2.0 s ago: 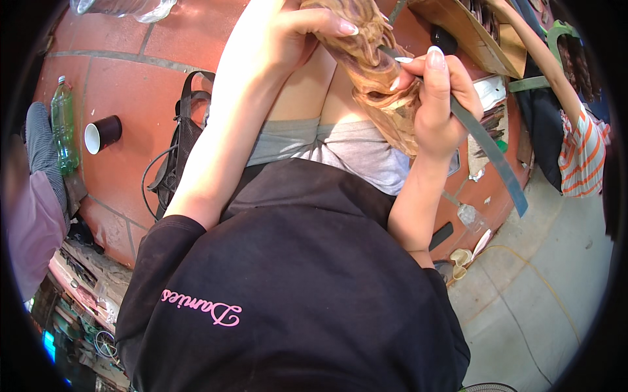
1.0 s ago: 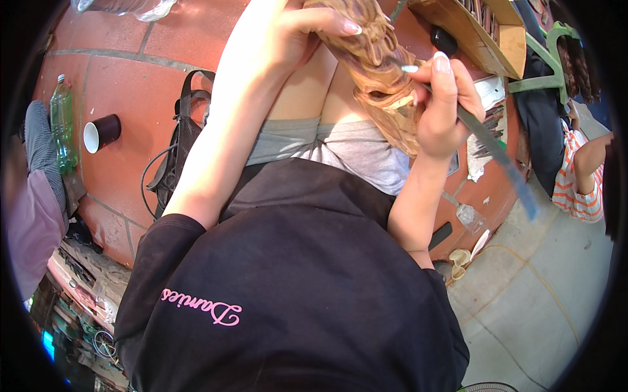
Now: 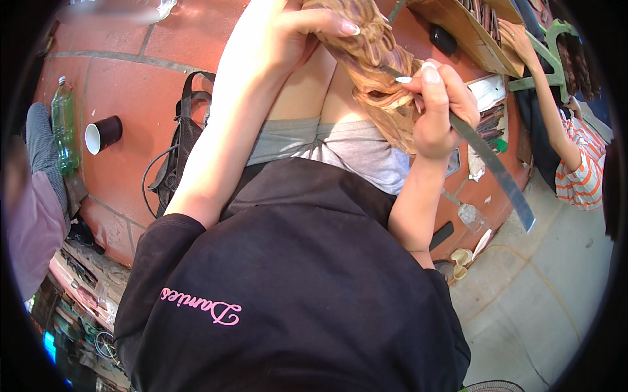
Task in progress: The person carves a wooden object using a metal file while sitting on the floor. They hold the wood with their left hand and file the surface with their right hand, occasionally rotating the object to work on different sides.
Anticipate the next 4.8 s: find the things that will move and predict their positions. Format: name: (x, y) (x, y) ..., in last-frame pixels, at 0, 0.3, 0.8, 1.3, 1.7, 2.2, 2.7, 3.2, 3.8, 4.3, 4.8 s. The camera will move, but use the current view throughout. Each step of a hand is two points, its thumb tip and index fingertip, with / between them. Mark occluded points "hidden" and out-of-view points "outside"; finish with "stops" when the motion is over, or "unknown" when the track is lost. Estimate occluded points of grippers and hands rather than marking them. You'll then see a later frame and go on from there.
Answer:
long flat metal file: (466, 132) (467, 132) (469, 128) (465, 120) (470, 129) (474, 121) (474, 120) (493, 114) (485, 104) (479, 72) (484, 68)
right hand: (427, 64)/(414, 80) (428, 64)/(413, 78) (434, 62)/(415, 78) (436, 58)/(415, 72) (438, 61)/(417, 79) (445, 58)/(419, 74) (445, 57)/(420, 78) (438, 45)/(421, 75) (470, 47)/(441, 68) (478, 56)/(452, 30) (485, 53)/(451, 43)

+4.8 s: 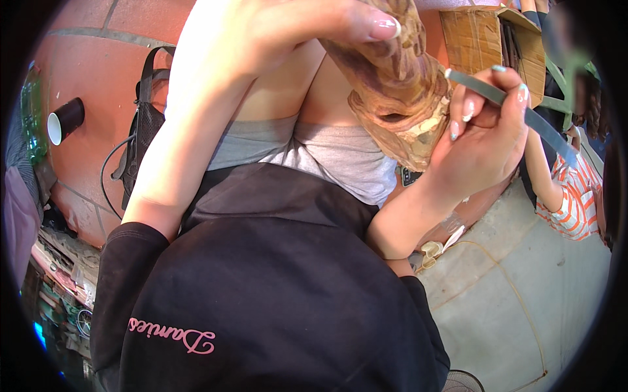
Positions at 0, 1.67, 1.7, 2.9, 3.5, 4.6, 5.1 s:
long flat metal file: (522, 111) (524, 91) (521, 89) (527, 95) (523, 134) (525, 146) (526, 153)
right hand: (529, 95)/(489, 63) (491, 56)/(485, 27) (490, 56)/(484, 26) (499, 61)/(490, 35) (496, 90)/(500, 87) (468, 75)/(463, 84) (465, 74)/(461, 86)

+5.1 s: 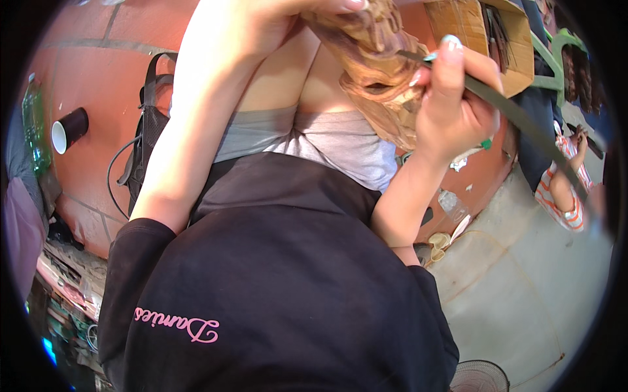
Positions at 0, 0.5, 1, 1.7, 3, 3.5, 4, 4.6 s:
carved wooden figurine: hidden (348, 28) (345, 23) (361, 34) (359, 33) (362, 53) (356, 57) (348, 62)
long flat metal file: (510, 110) (497, 143) (423, 193) (425, 189) (503, 197) (512, 177) (529, 179) (523, 139)
right hand: (443, 47)/(441, 59) (495, 115)/(479, 101) (437, 176)/(444, 168) (438, 175)/(446, 169) (501, 183)/(514, 165) (499, 221)/(531, 154) (534, 251)/(536, 201) (531, 130)/(573, 115)

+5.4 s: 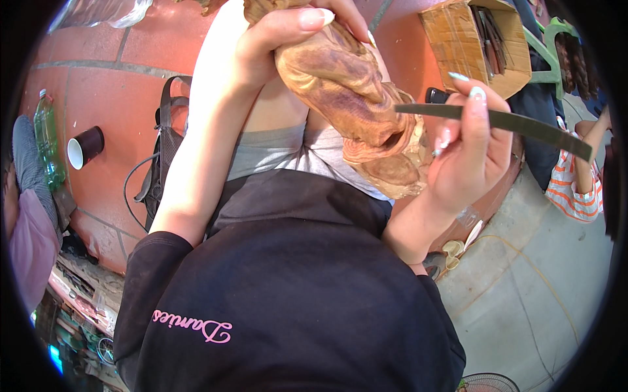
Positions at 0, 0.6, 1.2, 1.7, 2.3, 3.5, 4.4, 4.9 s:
long flat metal file: (498, 120) (501, 102) (493, 117) (491, 117) (492, 120) (487, 106) (489, 123) (492, 126)
left hand: (324, 18)/(367, 29) (305, 36)/(354, 32) (319, 29)/(361, 30) (324, 23)/(361, 29) (327, 18)/(359, 9) (319, 25)/(352, 2) (314, 16)/(353, 6) (318, 12)/(355, 1)
right hand: (473, 93)/(462, 90) (471, 78)/(458, 71) (436, 92)/(441, 92) (435, 88)/(433, 91) (434, 88)/(433, 91) (438, 80)/(430, 83) (434, 90)/(429, 91) (432, 92)/(429, 93)

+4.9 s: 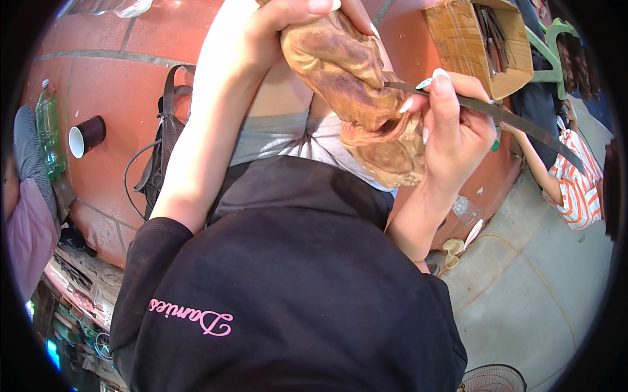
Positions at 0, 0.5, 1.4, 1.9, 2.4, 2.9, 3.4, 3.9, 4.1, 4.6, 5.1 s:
long flat metal file: (493, 111) (495, 115) (491, 124) (489, 124) (490, 121) (494, 120) (492, 118) (491, 118) (494, 118) (489, 109) (489, 107)
left hand: outside (329, 1)/(363, 4) (330, 7)/(365, 14) outside/(369, 9) (329, 2)/(364, 12) (332, 3)/(367, 16) (331, 7)/(365, 18) (326, 3)/(366, 10) (325, 5)/(363, 11) outside/(366, 10) (325, 13)/(365, 19)

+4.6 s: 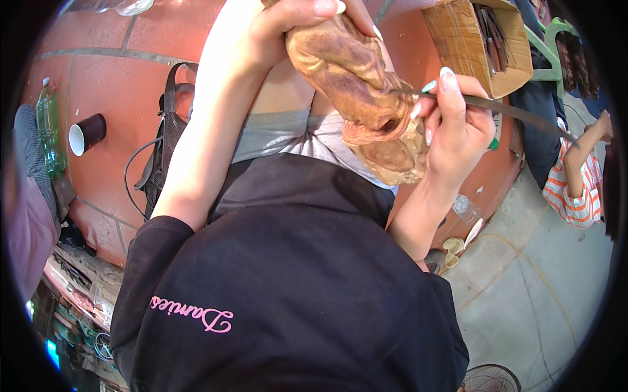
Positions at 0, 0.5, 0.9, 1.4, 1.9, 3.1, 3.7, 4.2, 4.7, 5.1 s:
left hand: outside/(368, 7) (329, 9)/(368, 15) (340, 6)/(372, 15) (337, 4)/(364, 14) (339, 5)/(370, 14) (335, 4)/(373, 19) stops

